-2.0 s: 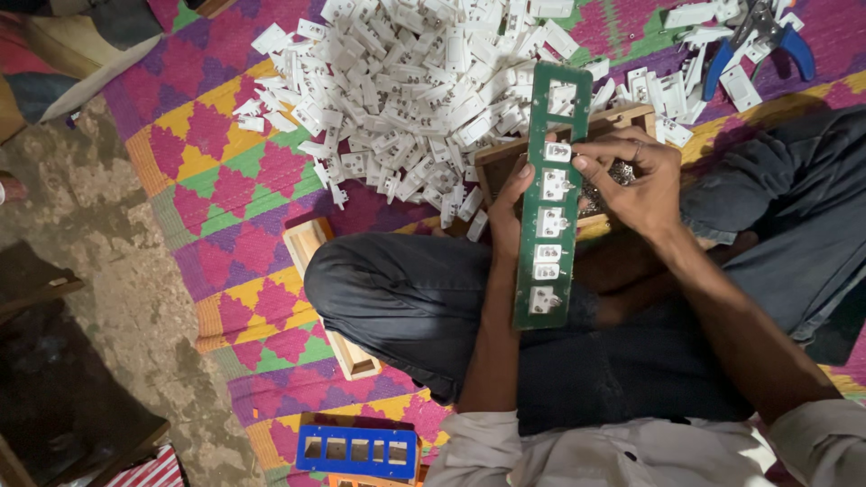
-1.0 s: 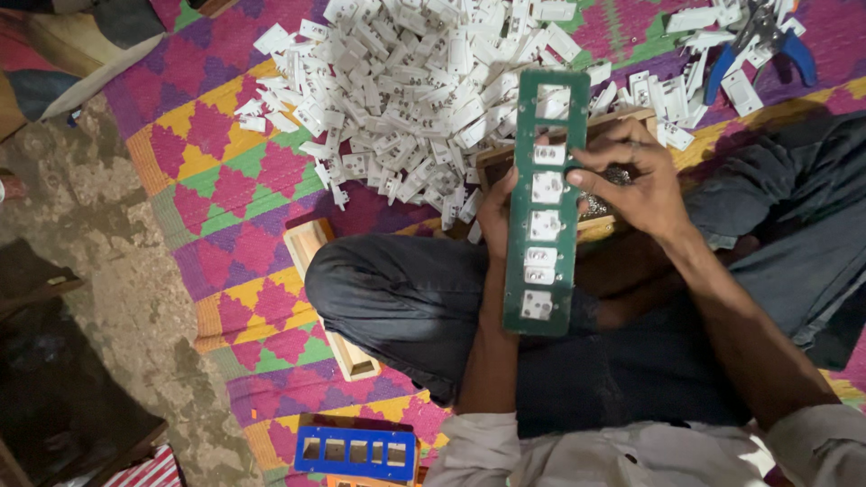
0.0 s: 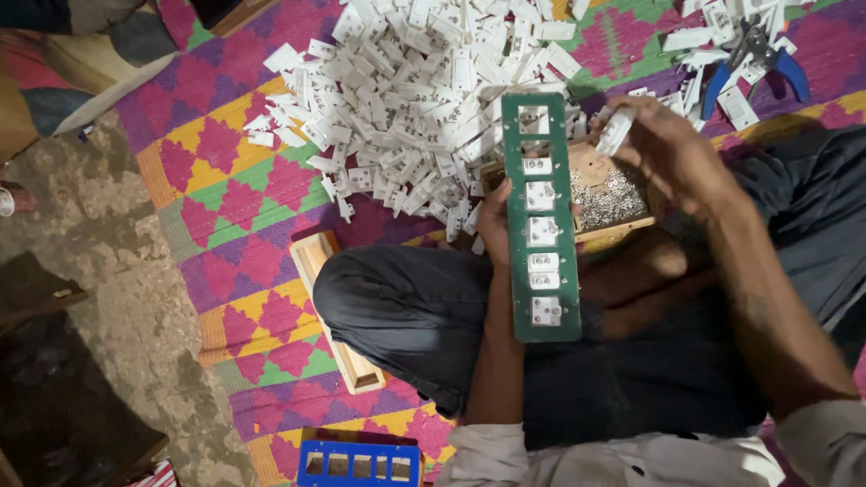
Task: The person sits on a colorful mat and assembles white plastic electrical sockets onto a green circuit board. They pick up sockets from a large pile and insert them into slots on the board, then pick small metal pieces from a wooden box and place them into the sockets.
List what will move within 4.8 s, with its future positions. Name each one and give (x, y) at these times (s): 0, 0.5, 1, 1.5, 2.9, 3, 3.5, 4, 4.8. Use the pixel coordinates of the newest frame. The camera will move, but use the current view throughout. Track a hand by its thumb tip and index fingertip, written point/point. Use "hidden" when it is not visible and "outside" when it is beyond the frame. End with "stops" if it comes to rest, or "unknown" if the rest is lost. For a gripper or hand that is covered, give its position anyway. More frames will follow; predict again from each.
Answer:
green switchboard plate: (541, 216) (557, 216) (549, 212) (559, 218) (558, 223) stops
narrow white plastic switch: (616, 131) (567, 150) (552, 148) (568, 152) (565, 151) (549, 147) (547, 151) (566, 155) (555, 151)
left hand: (505, 184)/(556, 164) (524, 177)/(562, 162) (506, 183)/(557, 172) (527, 192)/(540, 192) (535, 184)/(578, 172) (524, 186)/(565, 172) (529, 184)/(559, 177) (551, 192)/(550, 149) (529, 184)/(565, 163)
right hand: (642, 103)/(610, 104) (579, 161)/(583, 138) (579, 207)/(559, 178) (572, 209)/(561, 200) (601, 137)/(591, 155) (611, 168)/(614, 168) (604, 188)/(605, 174) (592, 160)/(582, 154) (633, 123)/(611, 180)

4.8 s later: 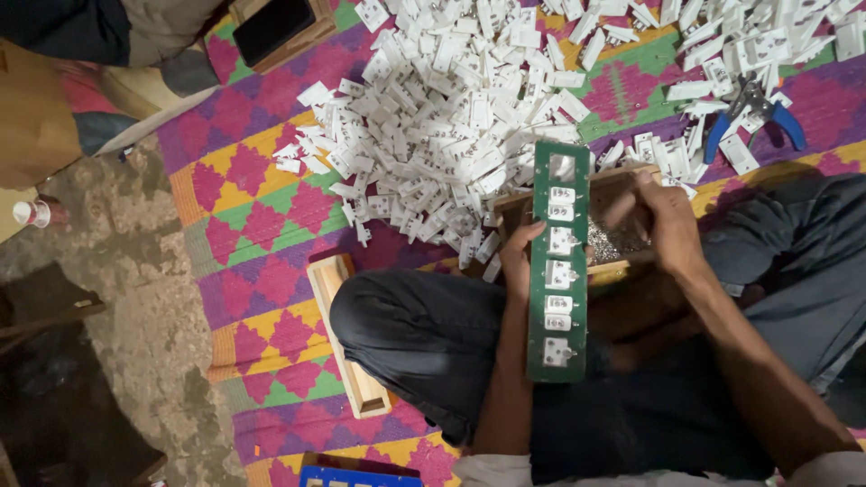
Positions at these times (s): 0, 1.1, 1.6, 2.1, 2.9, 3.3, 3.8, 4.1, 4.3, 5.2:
green switchboard plate: (559, 261) (531, 270) (536, 277) (545, 276) (548, 274) (545, 279) (551, 277) (554, 280) (554, 282) (546, 284)
narrow white plastic switch: (562, 195) (506, 206) (513, 213) (543, 210) (553, 211) (547, 216) (557, 215) (562, 219) (564, 221) (552, 222)
square white plastic socket: hidden hidden hidden (624, 145) (559, 179) (549, 184) (562, 185) (567, 189) (570, 191) (556, 191)
left hand: (537, 224)/(570, 206) (481, 230)/(524, 200) (489, 237)/(520, 209) (510, 224)/(558, 205) (519, 224)/(564, 211) (509, 228)/(548, 216) (522, 225)/(572, 210) (525, 227)/(578, 217) (527, 229)/(577, 218) (520, 232)/(566, 211)
right hand: (635, 173)/(613, 223) (503, 137)/(503, 97) unknown

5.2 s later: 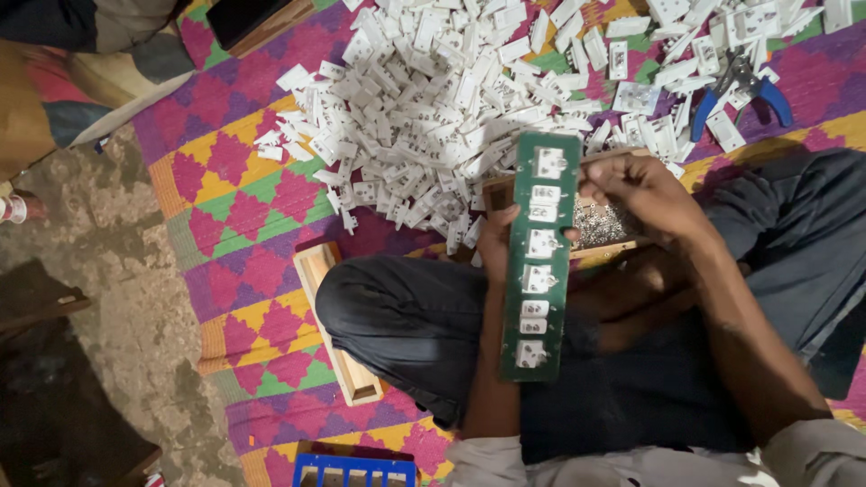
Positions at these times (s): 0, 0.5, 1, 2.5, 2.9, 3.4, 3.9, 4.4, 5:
narrow white plastic switch: (545, 195) (531, 186) (553, 193) (561, 193) (531, 190) (521, 191) (531, 191) (559, 197) (550, 196)
square white plastic socket: (549, 162) (529, 156) (556, 160) (567, 162) (530, 162) (515, 162) (528, 162) (565, 169) (553, 166)
left hand: (513, 206)/(560, 183) (496, 201)/(532, 193) (516, 203)/(566, 185) (524, 203)/(573, 196) (503, 201)/(544, 184) (496, 207)/(537, 184) (504, 205)/(544, 184) (534, 206)/(551, 176) (516, 206)/(561, 193)
right hand: (596, 176)/(586, 177) (569, 222)/(548, 215) (584, 175)/(576, 167) (603, 152)/(587, 164) (609, 213)/(598, 204) (589, 199)/(590, 189) (600, 213)/(607, 201) (592, 175)/(586, 171) (578, 184)/(584, 175)

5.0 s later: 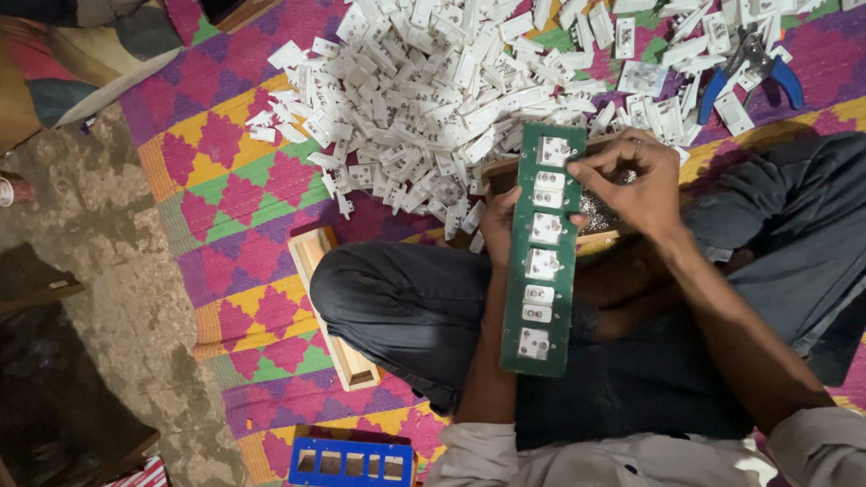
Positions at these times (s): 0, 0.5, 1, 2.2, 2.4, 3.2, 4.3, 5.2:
narrow white plastic switch: (549, 181) (555, 181) (548, 180) (563, 186) (557, 184) (558, 181) (555, 184) (589, 205)
square white plastic socket: (553, 150) (561, 151) (549, 151) (570, 157) (561, 155) (566, 149) (563, 152) (605, 177)
left hand: (515, 192)/(562, 178) (521, 191)/(564, 182) (519, 191)/(559, 175) (539, 194)/(555, 161) (525, 190)/(563, 180) (519, 192)/(566, 175) (516, 195)/(565, 178) (539, 188)/(583, 191)
right hand: (578, 169)/(585, 159) (579, 166)/(588, 156) (592, 172)/(585, 165) (593, 162)/(584, 155) (588, 164)/(582, 159) (588, 155)/(596, 146) (582, 171)/(598, 154) (612, 136)/(599, 159)

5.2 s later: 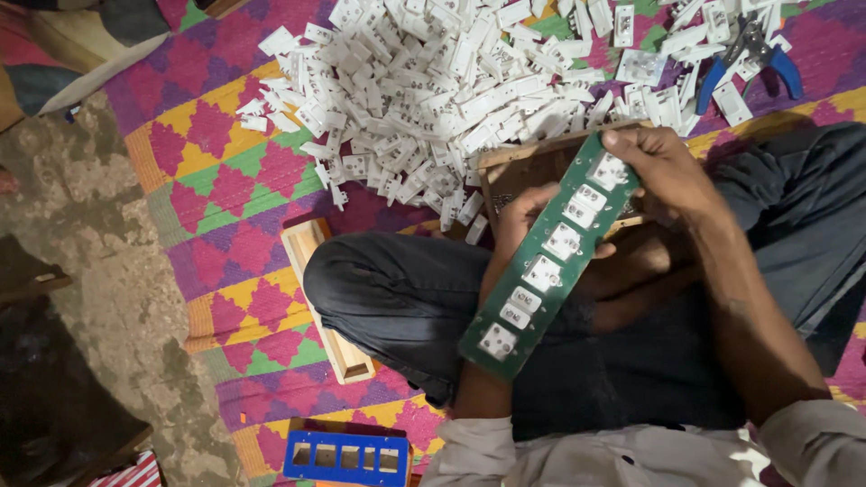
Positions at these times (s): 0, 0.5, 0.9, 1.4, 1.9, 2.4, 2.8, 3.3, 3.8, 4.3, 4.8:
green switchboard plate: (553, 253) (449, 118) (458, 124) (482, 121) (491, 114) (491, 122) (495, 116) (484, 129) (477, 127) (434, 141) (514, 123)
narrow white plastic switch: (590, 199) (414, 72) (422, 75) (450, 62) (460, 53) (465, 69) (473, 63) (456, 76) (449, 76) (390, 103) (495, 57)
square white plastic socket: (608, 170) (390, 38) (401, 47) (431, 29) (443, 25) (449, 37) (459, 32) (441, 48) (434, 48) (366, 81) (486, 29)
left hand: (540, 180)/(585, 184) (507, 167)/(484, 152) (516, 171)/(490, 156) (530, 172)/(507, 156) (532, 166)/(506, 151) (523, 177)/(511, 160) (525, 175)/(508, 154) (516, 177)/(501, 156) (512, 178)/(496, 156) (485, 176)/(460, 169) (549, 177)/(529, 161)
right hand: (615, 129)/(601, 153) (549, 227)/(542, 200) (547, 196)/(549, 188) (558, 203)/(547, 188) (565, 185)/(565, 172) (587, 182)/(587, 173) (568, 209)/(557, 198) (555, 225)/(556, 208) (553, 230)/(551, 207) (541, 224)/(546, 211) (566, 186)/(555, 182)

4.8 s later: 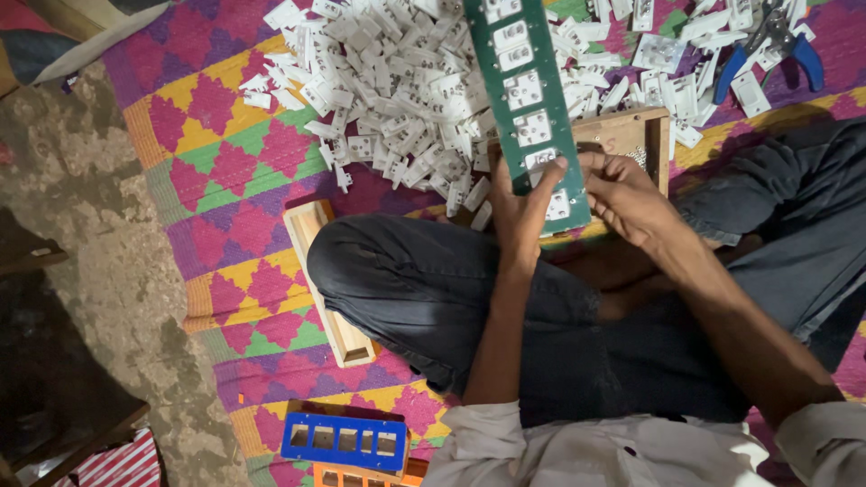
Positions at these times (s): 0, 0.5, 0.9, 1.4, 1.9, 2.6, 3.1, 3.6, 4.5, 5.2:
green switchboard plate: (526, 106) (535, 100) (549, 95) (521, 98) (527, 100) (517, 107) (521, 104) (520, 109) (523, 107) (547, 107)
narrow white plastic switch: (510, 37) (525, 26) (549, 19) (503, 30) (516, 36) (500, 46) (505, 40) (504, 47) (511, 37) (544, 33)
square white plastic socket: (502, 7) (499, 4) (497, 2) outside (509, 5) (491, 14) (496, 9) (493, 14) (502, 3) (541, 2)
left hand: (560, 161)/(540, 146) (563, 160)/(542, 147) (570, 163)/(543, 146) (547, 157)/(525, 136) (530, 155)/(522, 141) (515, 159)/(519, 142) (527, 158)/(521, 139) (540, 155)/(524, 142) (554, 171)/(538, 150) (568, 176)/(552, 153)
right hand: (575, 174)/(564, 170) (579, 160)/(573, 178) (577, 164)/(567, 172) (598, 168)/(591, 159) (577, 170)/(577, 163) (562, 187)/(569, 169) (563, 195)/(569, 167) (567, 195)/(570, 171) (570, 210)/(556, 192) (587, 163)/(580, 152)

